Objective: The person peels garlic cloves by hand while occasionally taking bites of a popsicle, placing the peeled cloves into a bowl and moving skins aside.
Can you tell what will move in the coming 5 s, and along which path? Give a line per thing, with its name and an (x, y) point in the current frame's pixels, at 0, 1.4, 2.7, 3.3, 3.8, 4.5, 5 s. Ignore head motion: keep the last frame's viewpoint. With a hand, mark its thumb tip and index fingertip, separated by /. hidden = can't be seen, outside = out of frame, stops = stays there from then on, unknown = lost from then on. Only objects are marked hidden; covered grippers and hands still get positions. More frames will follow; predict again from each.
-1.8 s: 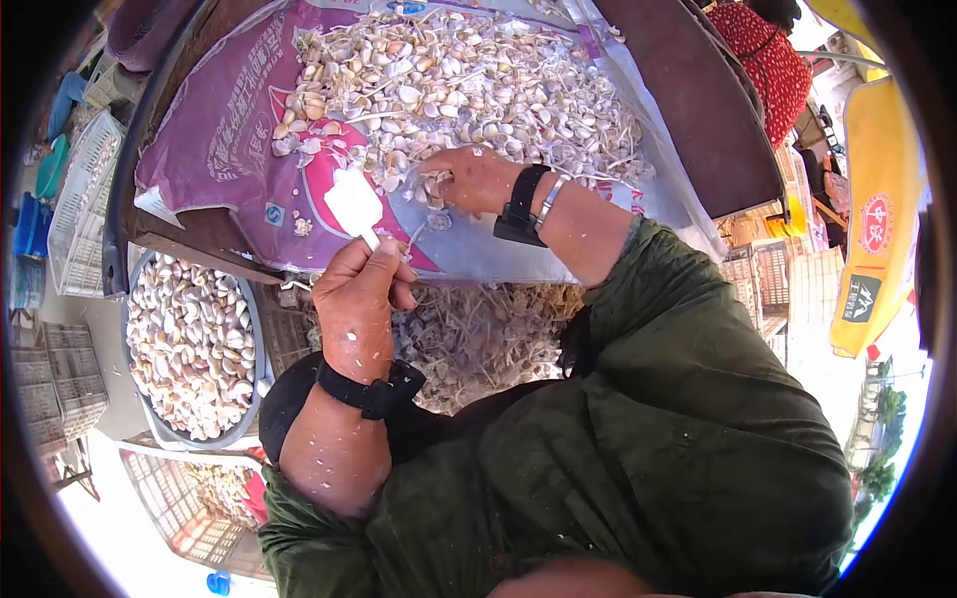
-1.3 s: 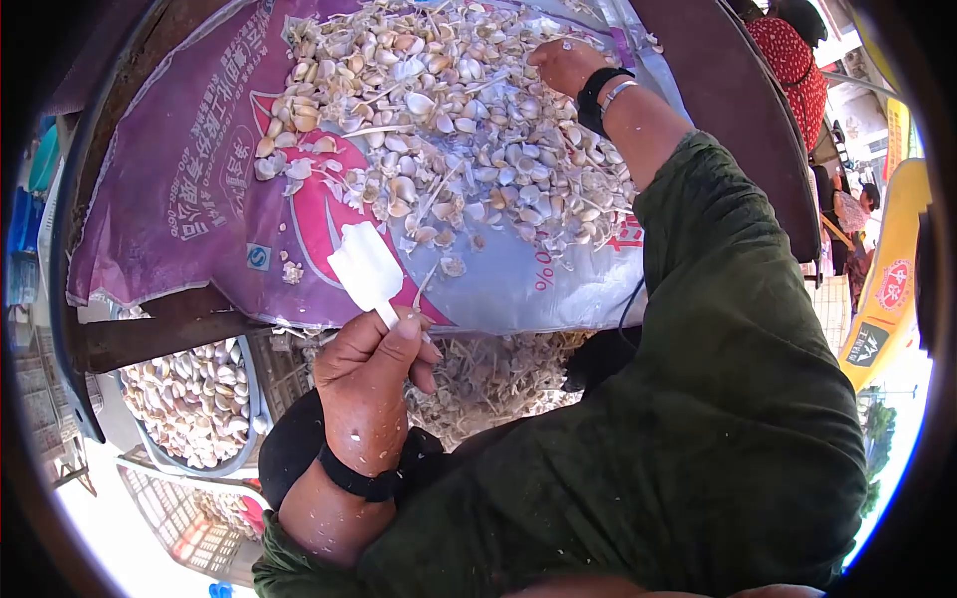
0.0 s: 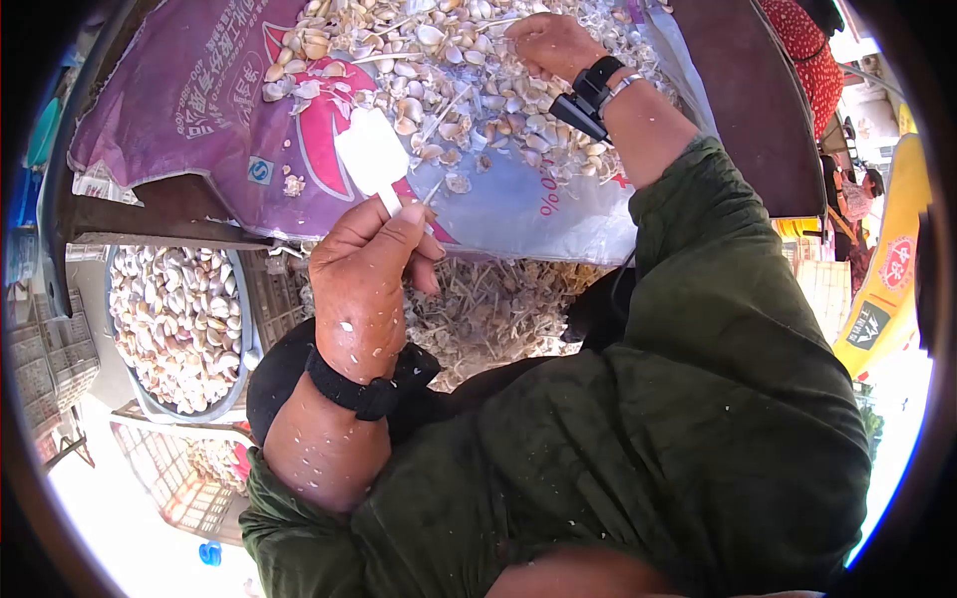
white popsicle on a stick: (372, 152) (342, 165) (277, 192) (335, 173) (373, 177) (554, 236) (659, 583)
left hand: (410, 211)/(430, 217) (388, 209)/(405, 220) (334, 236)/(353, 248) (377, 221)/(394, 234) (413, 228)/(423, 234) (574, 300)/(573, 291) (643, 525)/(687, 502)
right hand: (511, 50)/(511, 43) (527, 156)/(527, 149) (544, 134)/(539, 132) (515, 122)/(505, 117) (749, 231)/(741, 212) (784, 287)/(779, 273) (649, 152)/(673, 125)

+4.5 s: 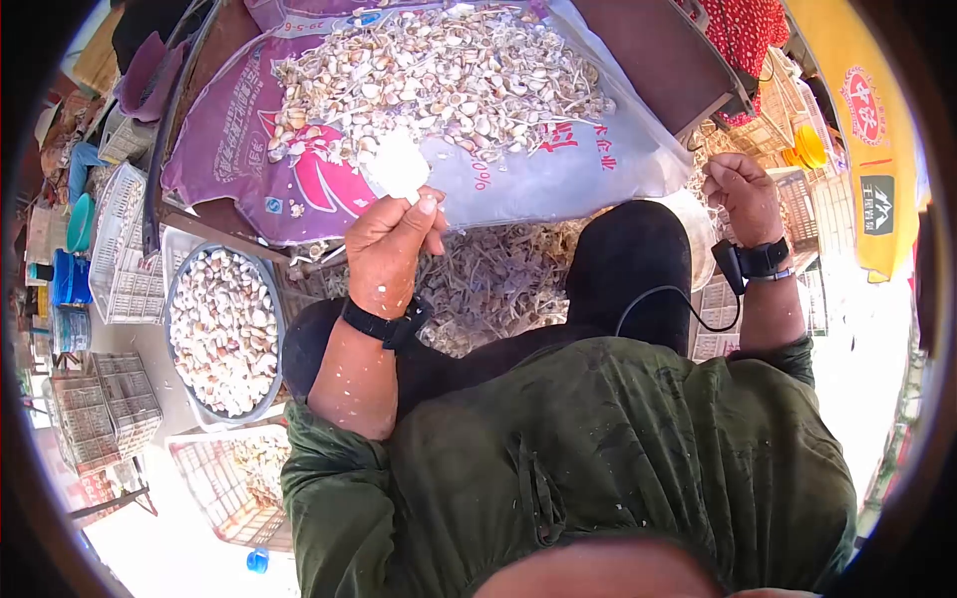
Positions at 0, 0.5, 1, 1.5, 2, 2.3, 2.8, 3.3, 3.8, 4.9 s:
white popsicle on a stick: (399, 167) (507, 411) (418, 325) (398, 264) (396, 197) (391, 189) (375, 175) (356, 162) (352, 160) (343, 159)
left hand: (427, 202)/(439, 203) (494, 351)/(508, 304) (431, 305)/(439, 249) (414, 244)/(413, 204) (396, 219)/(397, 205) (391, 211)/(393, 190) (387, 202)/(388, 183) (374, 192)/(386, 198) (375, 185)/(382, 205) (364, 188)/(376, 202)
right hand: (719, 170)/(710, 160) (569, 116)/(587, 87) (525, 60)/(515, 56) (498, 69)/(489, 61) (449, 133)/(447, 103) (488, 59)/(482, 51) (461, 65)/(455, 57) (489, 46)/(509, 44) (518, 69)/(529, 70) (497, 115)/(488, 109)

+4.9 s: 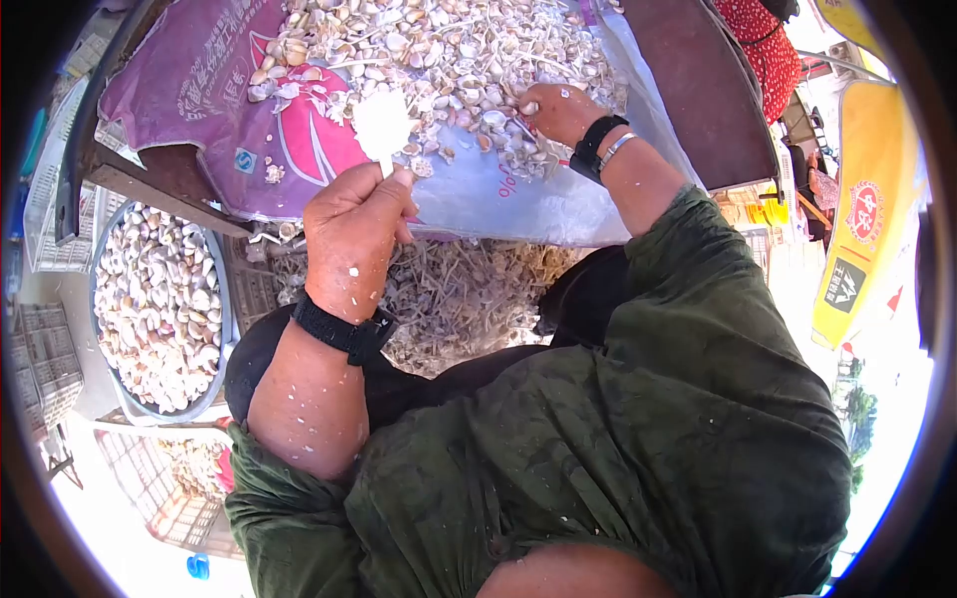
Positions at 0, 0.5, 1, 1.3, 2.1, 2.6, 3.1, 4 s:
white popsicle on a stick: (381, 126) (373, 120) (365, 124) (360, 126) (370, 122) (381, 124) (369, 143) (326, 171)
left hand: (403, 175)/(413, 197) (397, 170)/(406, 191) (389, 172)/(400, 195) (388, 175)/(397, 192) (398, 169)/(408, 183) (408, 171)/(419, 178) (397, 191)/(400, 210) (349, 227)/(369, 235)
right hand: (534, 116)/(523, 105) (496, 100)/(493, 94) (520, 90)/(515, 89) (512, 84)/(503, 89) (572, 70)/(560, 67) (542, 63)/(538, 61) (390, 67)/(363, 79) outside

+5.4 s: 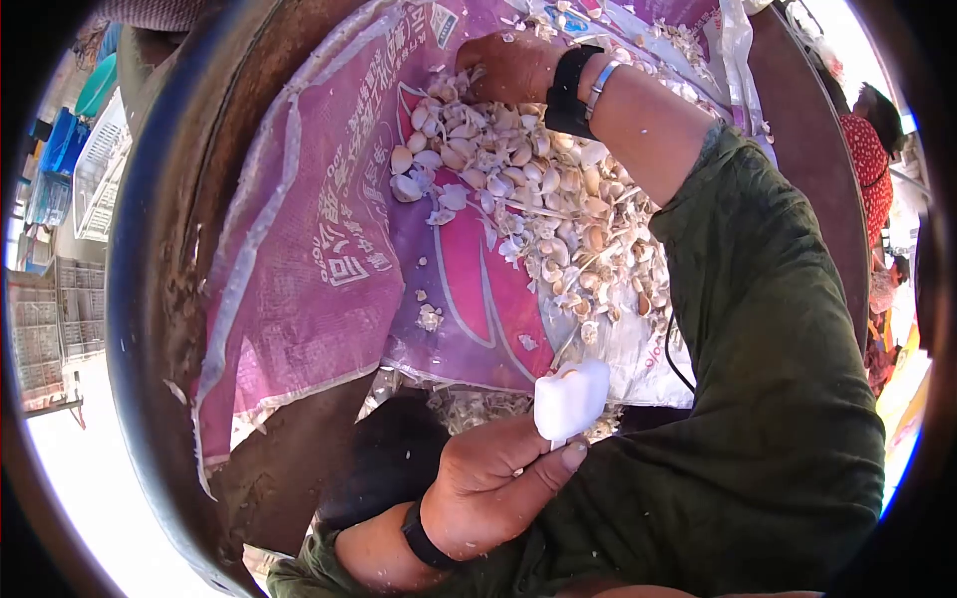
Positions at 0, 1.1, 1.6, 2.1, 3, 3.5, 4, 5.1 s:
white popsicle on a stick: (570, 401) (601, 405) (592, 391) (581, 393) (565, 387) (578, 393) (582, 388) (552, 378)
left hand: (573, 461)/(584, 427) (607, 464)/(611, 462) (602, 449)/(608, 445) (596, 448)/(600, 447) (584, 446)/(589, 449) (595, 452)/(600, 454) (596, 450)/(601, 450) (574, 438)/(583, 430)
right hand: (478, 91)/(458, 67) (613, 209)/(609, 172) (666, 172)/(663, 164) (686, 193)/(689, 168) (612, 75)/(598, 71) (616, 87)/(610, 78) (588, 110)/(581, 93) (624, 62)/(613, 50)

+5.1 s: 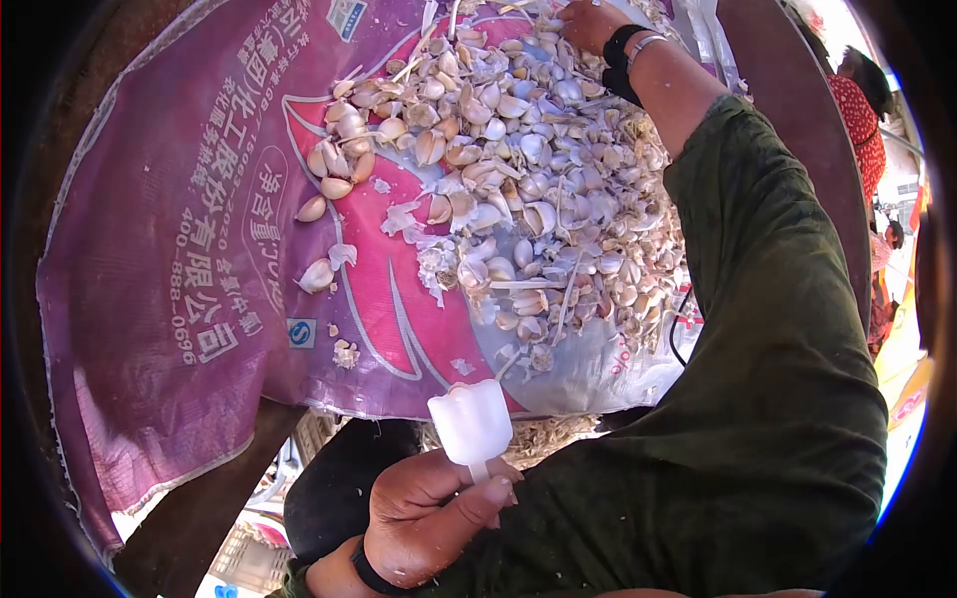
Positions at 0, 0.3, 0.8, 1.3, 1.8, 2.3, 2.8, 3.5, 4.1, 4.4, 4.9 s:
white popsicle on a stick: (471, 423) (477, 429) (493, 463) (480, 413) (475, 411) (474, 445) hidden hidden hidden hidden hidden
handful of yellowish garlic cloves: hidden hidden hidden hidden hidden (609, 56) (406, 575) (264, 594) hidden hidden hidden
left hand: (498, 492)/(510, 481) (508, 498)/(521, 490) (514, 524)/(527, 516) (511, 483)/(522, 470) (504, 474)/(514, 464) (507, 509)/(518, 500) outside unknown
right hand: (571, 25)/(558, 14) (573, 51)/(560, 46) (641, 63)/(622, 49) (600, 44)/(587, 36) (574, 29)/(576, 30) (591, 49)/(591, 40) (393, 585)/(384, 555) outside/(249, 572) (546, 541)/(529, 522) (572, 548)/(558, 531) (592, 567)/(592, 541)

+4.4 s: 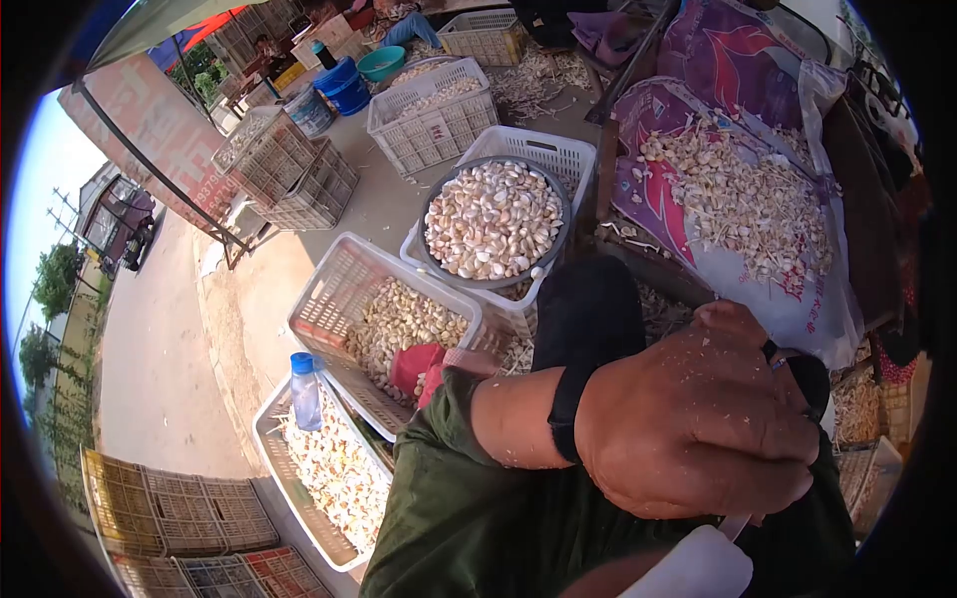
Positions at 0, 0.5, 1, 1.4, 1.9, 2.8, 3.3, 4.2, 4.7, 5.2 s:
white popsicle on a stick: (697, 568) outside (855, 416) (831, 279) (710, 140) (690, 175) (698, 183) stops
left hand: (743, 507)/(779, 479) (776, 578)/(808, 556) (847, 408)/(868, 402) (822, 302)/(831, 292) (727, 171)/(731, 177) (700, 197)/(704, 205) (708, 204)/(710, 211) stops
right hand: (706, 314)/(698, 316) (715, 341)/(716, 335) (738, 350)/(733, 347) (745, 337)/(733, 338) (788, 299)/(782, 296) (745, 197)/(740, 182) (770, 213)/(775, 202) (769, 198)/(770, 190) (758, 182)/(761, 179) (756, 182)/(757, 188)

